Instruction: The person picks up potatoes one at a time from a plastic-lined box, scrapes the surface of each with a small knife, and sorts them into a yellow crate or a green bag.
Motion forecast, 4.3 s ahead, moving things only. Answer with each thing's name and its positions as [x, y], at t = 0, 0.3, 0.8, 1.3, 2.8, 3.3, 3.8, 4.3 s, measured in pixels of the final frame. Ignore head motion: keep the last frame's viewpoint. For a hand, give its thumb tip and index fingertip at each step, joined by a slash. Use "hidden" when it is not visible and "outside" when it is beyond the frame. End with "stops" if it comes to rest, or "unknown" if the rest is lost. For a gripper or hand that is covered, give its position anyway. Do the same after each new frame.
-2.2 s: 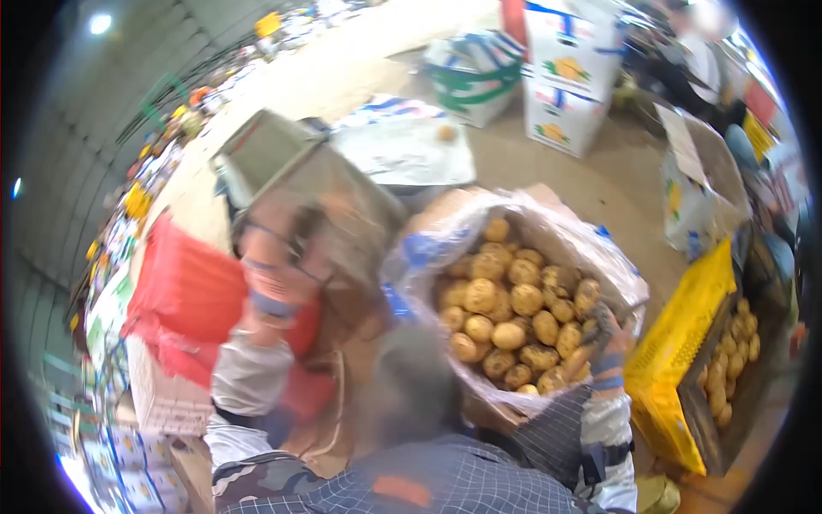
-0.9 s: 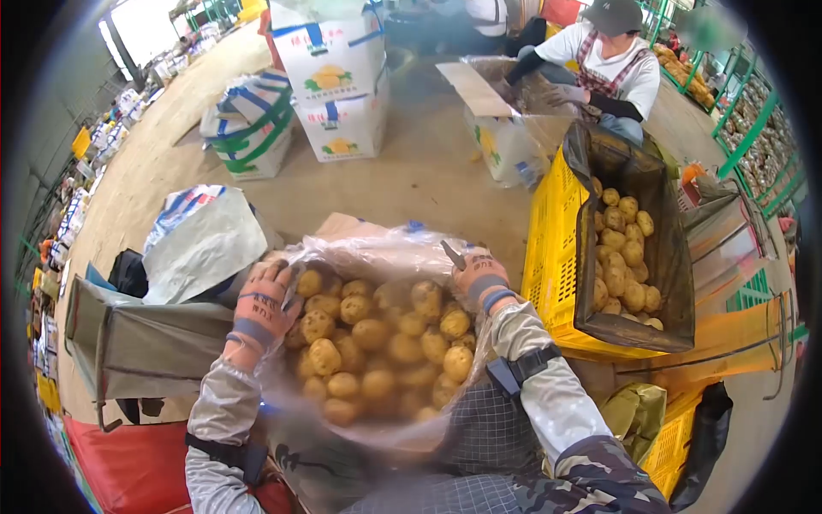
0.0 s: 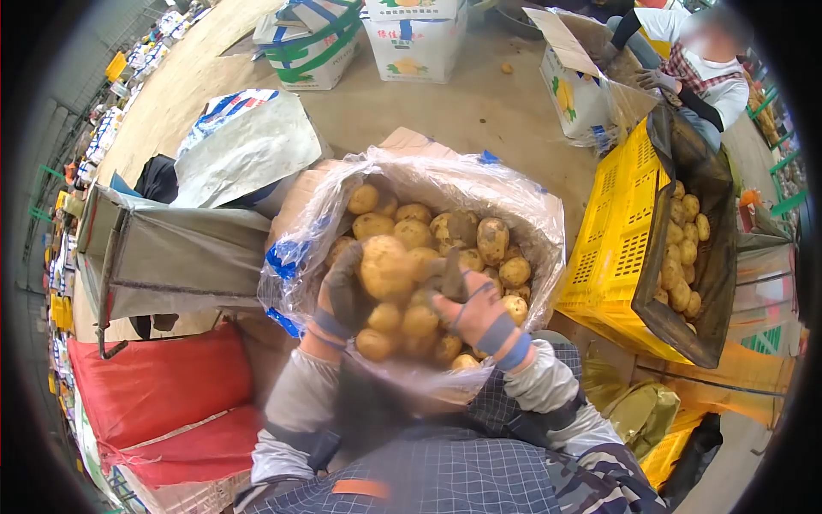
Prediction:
small wooden-handled knife: [452, 272] hidden hidden hidden [519, 346] [475, 344] [583, 325] [501, 319]
round yellow potato: [385, 267] [403, 290] [400, 277] [398, 276] [379, 276] [476, 259] hidden hidden
small oval potato: [363, 198] [363, 198] [363, 198] [363, 198] [363, 198] [363, 198] [368, 210] [373, 224]
left hand: [384, 278]/[376, 246] [385, 279]/[399, 262] [385, 263]/[396, 251] [374, 256]/[395, 254] [355, 286]/[383, 251] [405, 286]/[411, 251] [376, 206]/[376, 188] [367, 230]/[362, 206]
right hand: [434, 292]/[436, 266] [430, 303]/[435, 270] [437, 297]/[438, 268] [429, 305]/[433, 269] [532, 274]/[505, 266] [508, 271]/[484, 270] [653, 275]/[627, 239] [501, 274]/[478, 260]

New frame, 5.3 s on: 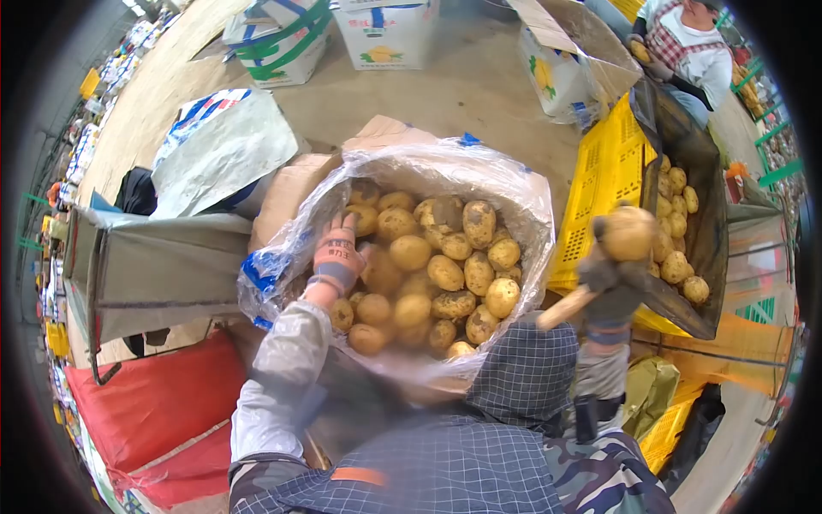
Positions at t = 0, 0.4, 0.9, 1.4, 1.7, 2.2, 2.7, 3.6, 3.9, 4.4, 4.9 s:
small wooden-handled knife: [578, 299] [633, 292] [455, 302] [465, 305] [484, 354] [640, 305] [526, 356] [647, 315] [519, 362] [623, 312] [538, 360]
large smooth potato: [380, 270] [380, 270] [372, 288] [417, 279] [451, 276] [693, 269] hidden hidden hidden hidden hidden
oval yellow potato: hidden hidden hidden hidden hidden [379, 318] [410, 346] [701, 286] hidden hidden hidden
round yellow potato: hidden hidden hidden hidden hidden hidden hidden [395, 313] [413, 329] [667, 255] hidden
left hand: [366, 246]/[352, 216] [372, 234]/[365, 200] [335, 259]/[393, 259] [390, 270]/[399, 255] [418, 297]/[405, 254] [386, 342]/[357, 312] [393, 333]/[408, 338] [398, 320]/[388, 298] [390, 325]/[417, 317] [419, 313]/[405, 291] [409, 305]/[438, 308]
right hand: [635, 264]/[600, 225] [681, 259]/[666, 226] [422, 301]/[414, 275] [435, 290]/[427, 271] [495, 275]/[466, 279] [686, 270]/[669, 254] [513, 327]/[491, 311] [702, 278]/[683, 247] [513, 327]/[495, 288] [677, 270]/[643, 251] [500, 340]/[489, 288]

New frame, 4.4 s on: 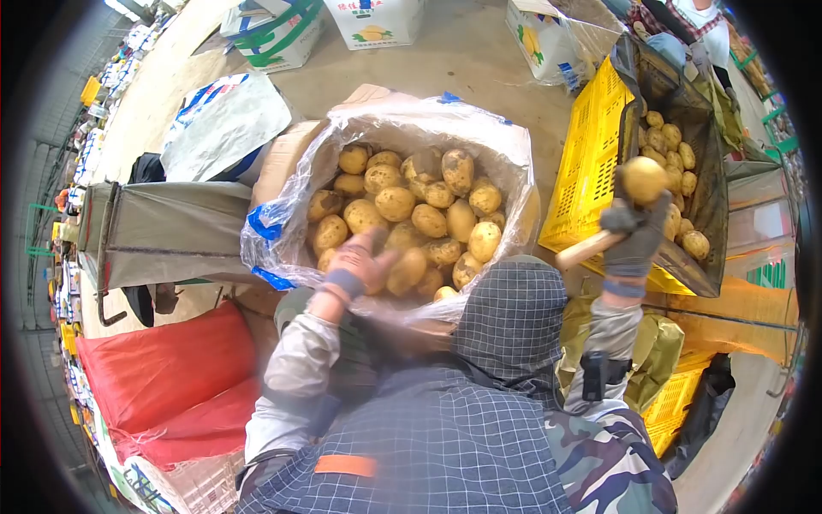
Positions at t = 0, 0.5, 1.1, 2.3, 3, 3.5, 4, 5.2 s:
small wooden-handled knife: [601, 242] [497, 274] [640, 240] [499, 284] hidden hidden hidden hidden
oval yellow potato: [406, 271] [396, 249] [686, 186] hidden hidden hidden hidden hidden
large oval potato: [365, 218] [365, 218] hidden [503, 199] hidden hidden hidden hidden
long yellow potato: hidden hidden hidden hidden [369, 215] [382, 248] [378, 244] [363, 227]
left hand: [395, 250]/[384, 232] [375, 229]/[408, 238] [389, 221]/[381, 188] [363, 225]/[364, 206] [376, 230]/[362, 193] [332, 222]/[381, 220] [360, 238]/[375, 226] [324, 248]/[361, 224]
right hand: [655, 195]/[616, 177] [451, 247]/[441, 202] [688, 204]/[661, 174] [540, 204]/[505, 215] [486, 202]/[462, 197] [396, 266]/[415, 224] [418, 233]/[416, 227] [432, 224]/[433, 203]

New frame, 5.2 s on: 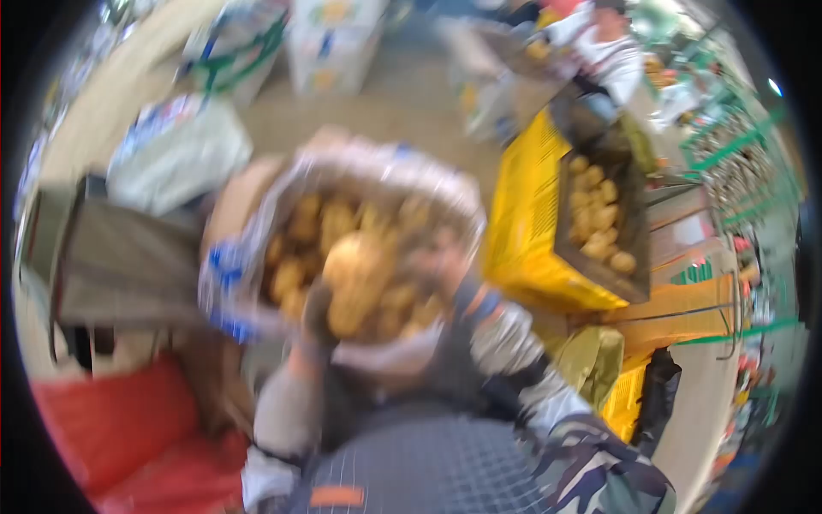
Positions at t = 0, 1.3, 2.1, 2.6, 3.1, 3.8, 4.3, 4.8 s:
small wooden-handled knife: hidden [633, 394] hidden hidden hidden [378, 257] [406, 294] [504, 284]
long yellow potato: [356, 267] [654, 340] hidden hidden hidden hidden hidden hidden
round yellow potato: hidden hidden hidden hidden [400, 279] [319, 274] [376, 256] hidden
olive green bag: [586, 365] [586, 365] [546, 376] [556, 382] [571, 378] [575, 358] stops
left hand: [320, 287]/[349, 265] [358, 269]/[359, 262] [430, 224]/[427, 222] [472, 292]/[447, 266] [404, 298]/[404, 274] [289, 264]/[321, 240] [299, 239]/[328, 224] [299, 275]/[272, 257]
right hand: [410, 265]/[407, 247] [665, 349]/[648, 349] [557, 411]/[556, 408] [547, 424]/[545, 418] [608, 371]/[615, 368] [380, 280]/[390, 245] [391, 266]/[389, 242] [540, 222]/[513, 217]

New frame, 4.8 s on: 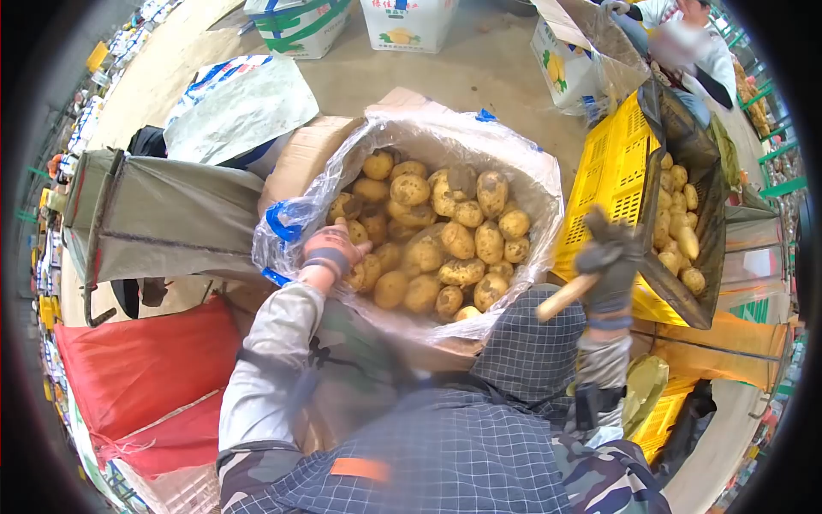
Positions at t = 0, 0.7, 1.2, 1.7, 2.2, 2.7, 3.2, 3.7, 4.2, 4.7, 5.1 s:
small wooden-handled knife: [578, 288] [503, 285] [498, 286] [459, 238] [476, 214] [467, 220] [494, 261] [479, 251] [470, 295] [622, 265] [587, 272]
large dirt-patched potato: [356, 236] [368, 231] [374, 223] [407, 241] [402, 235] [416, 237] [417, 233] [410, 226] [432, 237] [685, 224] hidden
left hand: [361, 238]/[334, 216] [369, 244]/[349, 209] [370, 216]/[362, 204] [368, 218]/[411, 217] [378, 217]/[416, 215] [384, 219]/[421, 220] [399, 229]/[409, 214] [405, 227]/[410, 213] [398, 209]/[411, 211] [417, 223]/[414, 217] [458, 262]/[470, 232]
right hand: [629, 226]/[601, 215] [480, 253]/[471, 256] [472, 254]/[466, 255] [446, 252]/[452, 227] [452, 237]/[454, 207] [457, 235]/[463, 212] [456, 249]/[455, 239] [443, 225]/[445, 221] [472, 223]/[452, 224] [672, 221]/[654, 211] [468, 287]/[468, 273]

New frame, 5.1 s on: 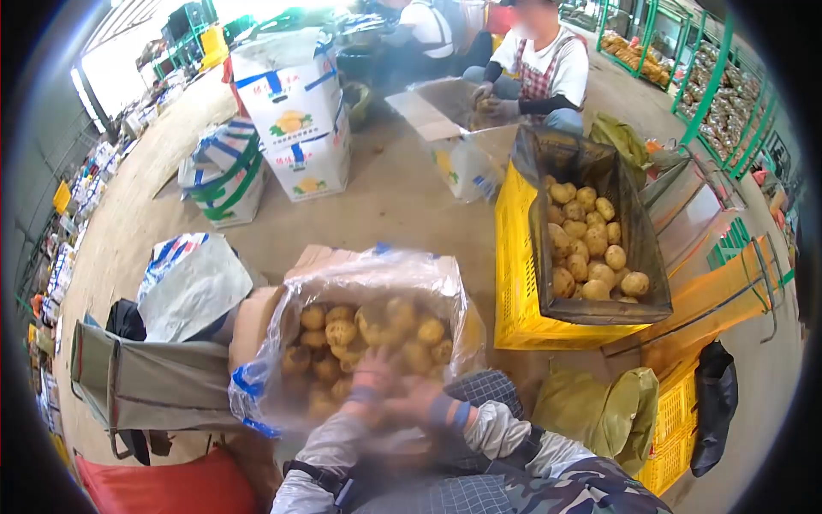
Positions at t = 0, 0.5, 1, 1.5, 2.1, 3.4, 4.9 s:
small wooden-handled knife: [481, 353] [437, 378] [393, 399] [363, 374] [398, 407] [419, 378] [383, 390]
muddy yellow potato: hidden [341, 382] [345, 367] [353, 371] [357, 374] [355, 361] [352, 379]
left hand: [393, 379]/[394, 352] [343, 379]/[347, 363] [335, 377]/[340, 350] [347, 380]/[349, 355] [344, 369]/[340, 350] [346, 365]/[348, 349] [344, 382]/[342, 365]
right hand: [384, 401]/[386, 389] [367, 378]/[376, 358] [371, 360]/[363, 360] [359, 360]/[368, 352] [369, 370]/[367, 365] [390, 355]/[388, 354] [348, 372]/[352, 373]

